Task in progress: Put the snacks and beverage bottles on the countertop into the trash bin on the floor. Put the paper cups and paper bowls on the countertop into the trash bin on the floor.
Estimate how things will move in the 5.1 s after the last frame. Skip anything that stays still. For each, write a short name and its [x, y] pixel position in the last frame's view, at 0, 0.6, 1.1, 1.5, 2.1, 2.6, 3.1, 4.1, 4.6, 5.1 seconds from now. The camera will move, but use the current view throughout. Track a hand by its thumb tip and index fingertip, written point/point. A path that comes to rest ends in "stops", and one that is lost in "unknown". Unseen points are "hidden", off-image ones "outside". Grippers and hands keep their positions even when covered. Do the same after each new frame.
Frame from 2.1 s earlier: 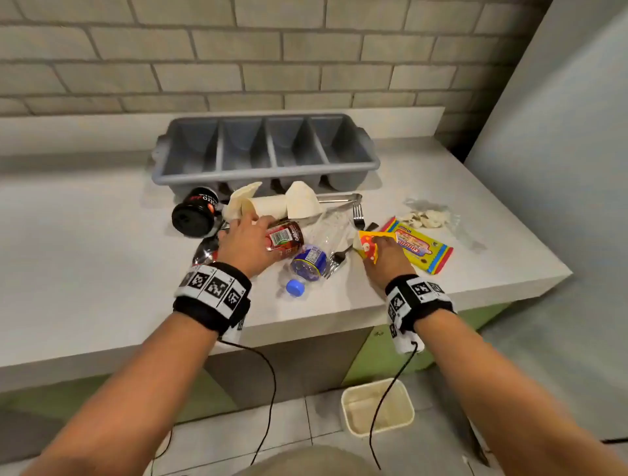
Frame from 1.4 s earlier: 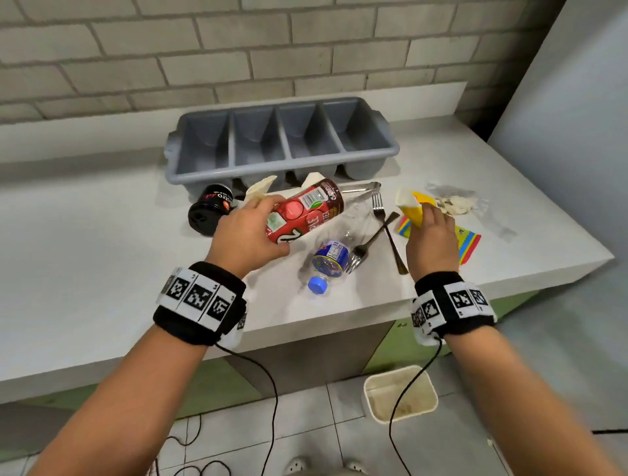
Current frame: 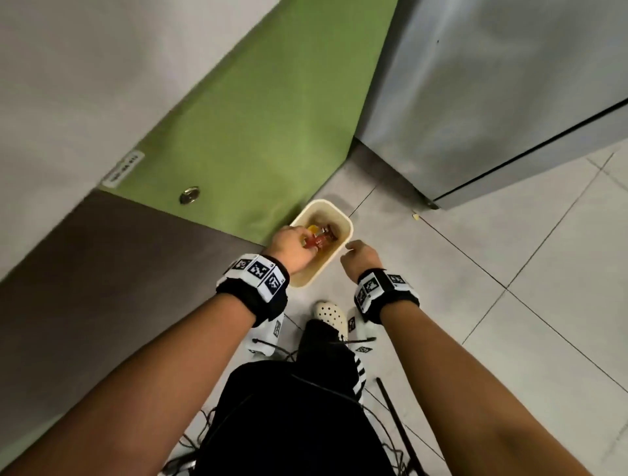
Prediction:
clear plastic bottle with blue label: hidden hidden hidden hidden [310, 221] [311, 235] [302, 243] [282, 260] stops
yellow Giggles packet with striped edges: hidden hidden outside hidden [361, 235] [328, 242] [316, 241] stops

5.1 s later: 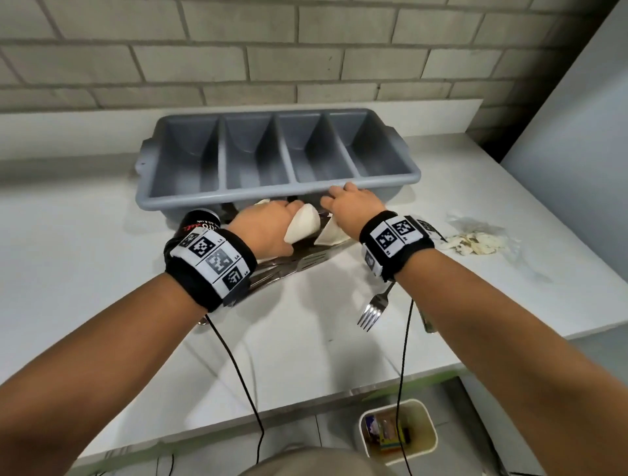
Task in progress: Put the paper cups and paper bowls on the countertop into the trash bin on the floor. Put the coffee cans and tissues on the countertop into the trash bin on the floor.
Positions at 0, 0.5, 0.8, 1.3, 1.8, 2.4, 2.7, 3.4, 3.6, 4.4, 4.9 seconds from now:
white paper cup: [301, 224] [412, 258] [485, 393] [398, 426] [397, 430] [377, 437] [377, 437] [377, 437] [377, 437] [377, 437] hidden
flattened white paper bowl: [332, 233] [480, 268] [525, 391] [423, 455] [399, 440] [399, 440] [399, 440] [399, 440] [399, 440] [399, 440] hidden
crumpled cream paper piece: [252, 227] [252, 227] [252, 227] [252, 227] [252, 227] [252, 227] [252, 227] [236, 243] [235, 237] [559, 341] [480, 461]
black Bistro coffee cup: [196, 224] [196, 224] [196, 224] [196, 224] [196, 224] [196, 224] [196, 224] [198, 226] [203, 230] [459, 339] [431, 438]
left hand: [292, 246]/[301, 210] [463, 306]/[430, 233] [552, 446]/[527, 369] [429, 443]/[418, 411] [418, 438]/[411, 419] [516, 423]/[511, 404] [463, 332]/[464, 316] [218, 239]/[178, 217] [225, 251]/[189, 222] [535, 417]/[496, 321] [470, 464]/[447, 420]
right hand: [336, 207]/[325, 202] [518, 292]/[519, 279] [563, 408]/[580, 397] [453, 467]/[453, 452] [438, 462]/[431, 454] [527, 420]/[510, 408] [474, 318]/[455, 305] [250, 239]/[226, 216] [249, 231]/[236, 221] [621, 363]/outside [517, 466]/[521, 463]

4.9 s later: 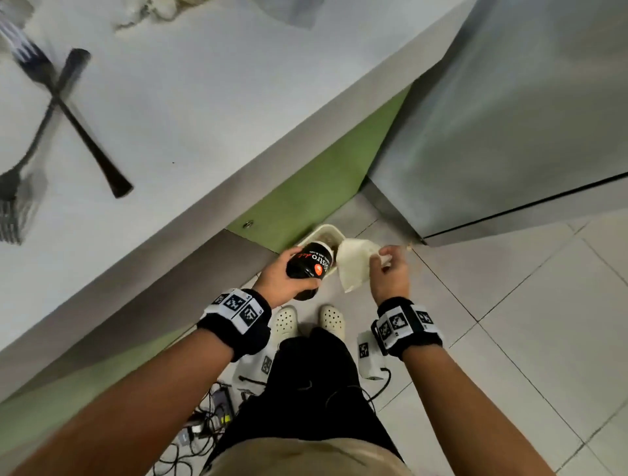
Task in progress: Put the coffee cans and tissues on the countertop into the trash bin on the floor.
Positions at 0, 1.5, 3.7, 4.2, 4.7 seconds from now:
crumpled cream paper piece: [357, 262] [327, 259] stops
black Bistro coffee cup: [311, 265] [313, 252] stops
crumpled tissue with clear wrapper: [159, 9] [159, 9] hidden hidden [309, 276]

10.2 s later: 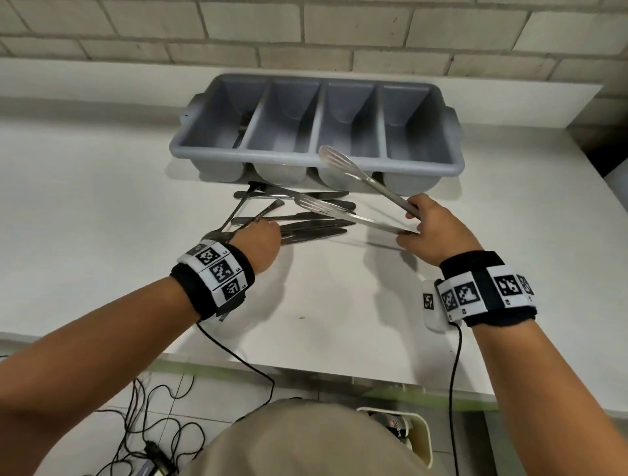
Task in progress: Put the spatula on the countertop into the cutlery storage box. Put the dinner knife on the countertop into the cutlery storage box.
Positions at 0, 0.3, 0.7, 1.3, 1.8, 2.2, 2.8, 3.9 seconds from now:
slotted metal spatula tongs: [363, 196] [360, 173] [398, 126] [392, 95] [372, 110] [360, 119] [345, 130] [345, 130]
metal dinner knife: [309, 237] [313, 234] [318, 169] [300, 146] [288, 131] stops
metal dinner knife: [292, 217] [292, 217] [292, 217] [292, 217] [292, 217] [292, 217] [292, 217] [313, 221]
left hand: [267, 239]/[268, 235] [275, 238]/[278, 238] [283, 189]/[296, 188] [295, 123]/[285, 127] unknown
right hand: [397, 235]/[402, 208] [382, 217]/[396, 191] [396, 184]/[411, 164] [377, 149]/[412, 119] unknown

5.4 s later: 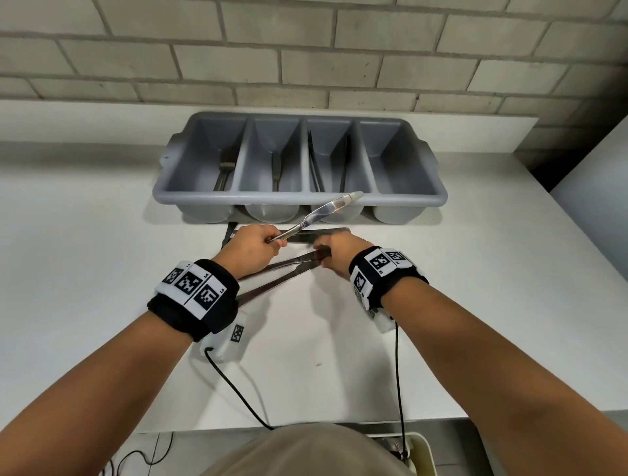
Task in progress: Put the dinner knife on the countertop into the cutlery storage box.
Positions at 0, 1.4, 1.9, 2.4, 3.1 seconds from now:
metal dinner knife: [316, 216] hidden hidden [269, 172] [269, 172]
metal dinner knife: [292, 261] hidden hidden [276, 173] [276, 173]
metal dinner knife: [283, 279] [305, 284] [305, 284] [305, 284] [316, 273]

